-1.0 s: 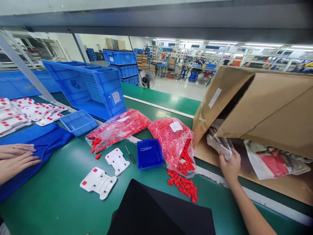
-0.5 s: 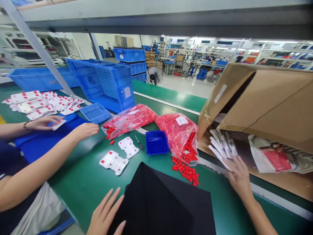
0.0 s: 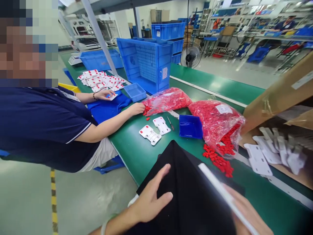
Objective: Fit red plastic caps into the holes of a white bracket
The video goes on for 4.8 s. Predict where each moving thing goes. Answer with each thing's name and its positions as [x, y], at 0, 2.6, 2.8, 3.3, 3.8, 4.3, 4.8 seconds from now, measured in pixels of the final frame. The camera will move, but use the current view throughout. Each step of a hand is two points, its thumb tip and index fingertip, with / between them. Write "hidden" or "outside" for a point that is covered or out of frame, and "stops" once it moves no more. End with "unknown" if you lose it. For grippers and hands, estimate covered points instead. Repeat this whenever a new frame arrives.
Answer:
left hand: [168, 189]/[169, 166] [178, 179]/[180, 161] [161, 172]/[164, 162] [166, 166]/[170, 158] [161, 156]/[163, 149] [169, 164]/[173, 157] [185, 170]/[187, 171]

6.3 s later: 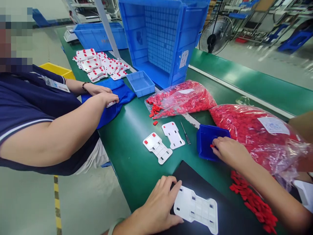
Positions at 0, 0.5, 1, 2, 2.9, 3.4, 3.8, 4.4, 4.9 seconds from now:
white plastic bracket: [196, 209] [190, 192] [193, 195] [196, 203] [192, 202] [191, 204] [191, 209] [189, 208] [189, 203]
red plastic cap: [212, 146] [213, 146] [196, 189] [195, 201] [192, 199] [190, 200] [190, 202] [189, 205] [183, 189]
left hand: [185, 229]/[185, 182] [181, 208]/[180, 173] [186, 194]/[191, 181] [192, 207]/[203, 196] [190, 202]/[195, 202] [189, 203]/[192, 200] [189, 208]/[192, 206] [189, 208]/[191, 205] [188, 196]/[186, 189]
right hand: [215, 146]/[216, 147] [215, 146]/[217, 147] [201, 194]/[200, 192] [201, 205]/[197, 206] [198, 203]/[194, 200] [198, 204]/[192, 200] [199, 208]/[195, 210] [198, 208]/[192, 209] [202, 220]/[200, 192]

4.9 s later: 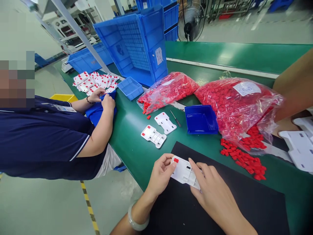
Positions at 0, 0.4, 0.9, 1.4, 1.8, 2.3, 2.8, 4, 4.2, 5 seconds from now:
white plastic bracket: [186, 172] [189, 179] [190, 187] [194, 189] [195, 188] [196, 192] [205, 186] [196, 192] [196, 192] [193, 197]
red plastic cap: [176, 161] [177, 167] [177, 175] [181, 173] [182, 169] [209, 184] [212, 183] [209, 187] [209, 187] [207, 189]
left hand: [177, 162]/[177, 160] [179, 170]/[180, 162] [178, 178]/[183, 173] [182, 174]/[185, 170] [188, 173]/[186, 170] [196, 185]/[194, 192] [200, 194]/[204, 198] [193, 194]/[195, 203] [192, 194]/[198, 198] [190, 195]/[191, 201]
right hand: [198, 182]/[190, 160] [203, 190]/[191, 166] [207, 194]/[191, 172] [207, 199]/[195, 174] [205, 196]/[196, 174] [210, 185]/[208, 165] [208, 182]/[201, 177] [206, 186]/[201, 181] [212, 184]/[203, 179] [208, 188]/[200, 181]

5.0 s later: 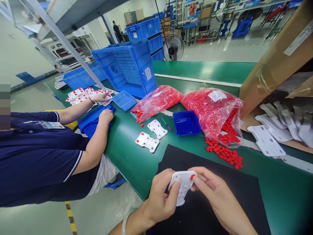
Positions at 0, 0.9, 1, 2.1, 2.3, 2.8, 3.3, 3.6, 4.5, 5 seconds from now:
white plastic bracket: [182, 185] [191, 189] [194, 194] [180, 174] [177, 181] [199, 196] [208, 207] [191, 185] [203, 202] [178, 193]
red plastic cap: [192, 177] [181, 164] [180, 168] [184, 154] [184, 159] [206, 184] [213, 194] [194, 170] [188, 170] [184, 170]
black cloth: [201, 199] [201, 199] [201, 199] [201, 199] [201, 199] [201, 199] [201, 199] [201, 199] [189, 217] [212, 221]
left hand: [179, 184]/[180, 189] [182, 169]/[179, 161] [181, 169]/[181, 160] [186, 176]/[193, 171] [178, 179]/[192, 172] [182, 197]/[194, 173] [189, 210]/[201, 181] [194, 203]/[195, 174] [214, 222]/[200, 178] [179, 198]/[193, 176]
right hand: [193, 175]/[188, 172] [202, 189]/[194, 179] [205, 191]/[196, 182] [204, 188]/[199, 176] [213, 198]/[212, 176] [220, 199]/[209, 186] [214, 199]/[211, 202] [245, 193]/[246, 179] [211, 187]/[211, 194] [238, 205]/[237, 190]

